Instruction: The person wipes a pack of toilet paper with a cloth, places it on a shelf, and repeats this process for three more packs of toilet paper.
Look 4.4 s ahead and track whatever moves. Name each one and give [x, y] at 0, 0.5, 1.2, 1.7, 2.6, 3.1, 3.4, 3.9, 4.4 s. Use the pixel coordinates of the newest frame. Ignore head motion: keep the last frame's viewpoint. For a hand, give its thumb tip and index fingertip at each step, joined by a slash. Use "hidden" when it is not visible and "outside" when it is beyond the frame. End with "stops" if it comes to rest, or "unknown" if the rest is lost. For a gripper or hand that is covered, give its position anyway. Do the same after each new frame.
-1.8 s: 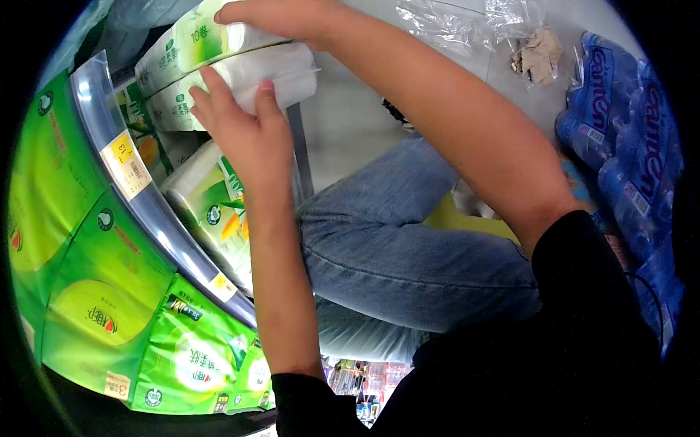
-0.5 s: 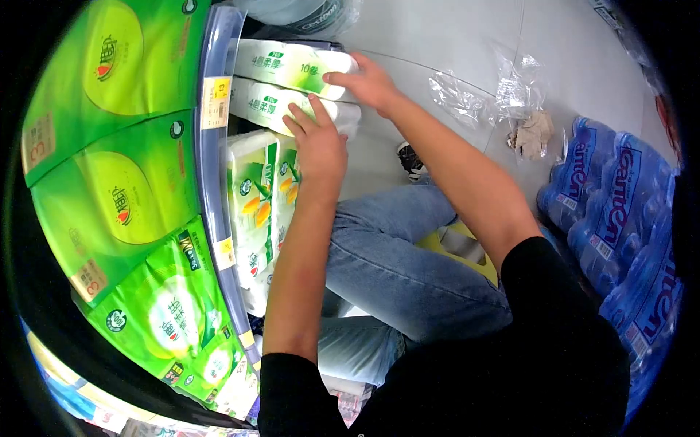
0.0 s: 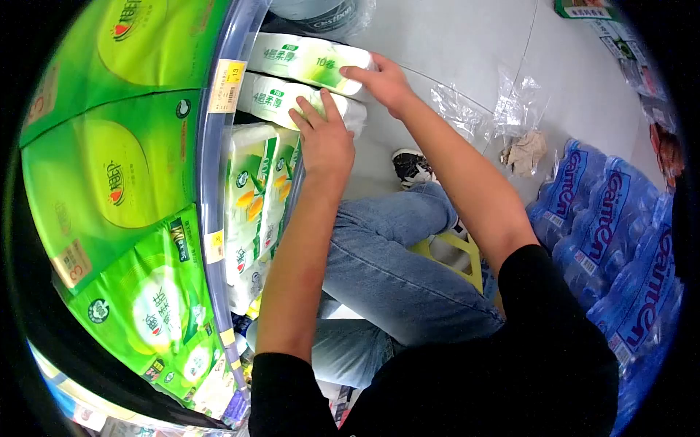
white and green toilet paper pack: [310, 62] [321, 27] [280, 63] [265, 83] [246, 73] hidden hidden hidden hidden
white and green toilet paper pack: [302, 105] [322, 94] [413, 166] [392, 166] [402, 131] [416, 177] [382, 170] [435, 167] [420, 212]
left hand: [345, 133]/[325, 92] [393, 120]/[379, 80] [429, 233]/[426, 213] [428, 216]/[428, 188] [419, 212]/[411, 181] [413, 179]/[406, 162] [424, 192]/[412, 169] [380, 192]/[355, 173] [284, 204]/[320, 161]
right hand: [345, 71]/[355, 60] outside [286, 18]/[299, 11] [250, 51]/[266, 46] [231, 130]/[236, 117] [424, 137]/[415, 96] [420, 246]/[440, 182] [519, 215]/[536, 152] [528, 266]/[557, 187]

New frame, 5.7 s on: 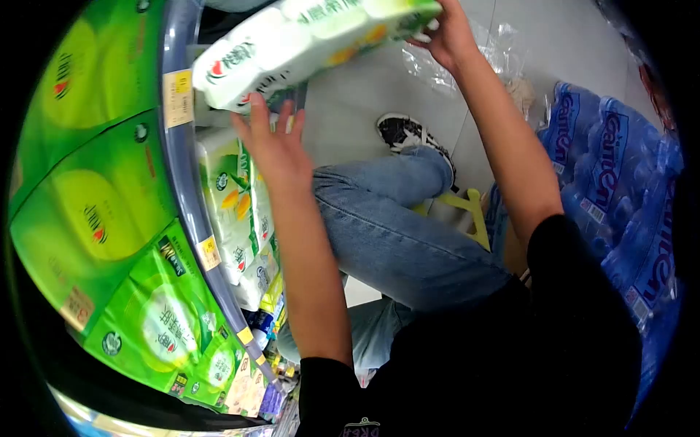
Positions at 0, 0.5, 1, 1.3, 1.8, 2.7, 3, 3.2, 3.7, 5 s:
white and green toilet paper pack: [315, 39] [262, 54] [220, 71] [204, 99] hidden hidden hidden hidden hidden hidden
beige cloth: [521, 96] [521, 96] [521, 96] [521, 96] [521, 96] [521, 96] [516, 93] [507, 94] [408, 37] [262, 45]

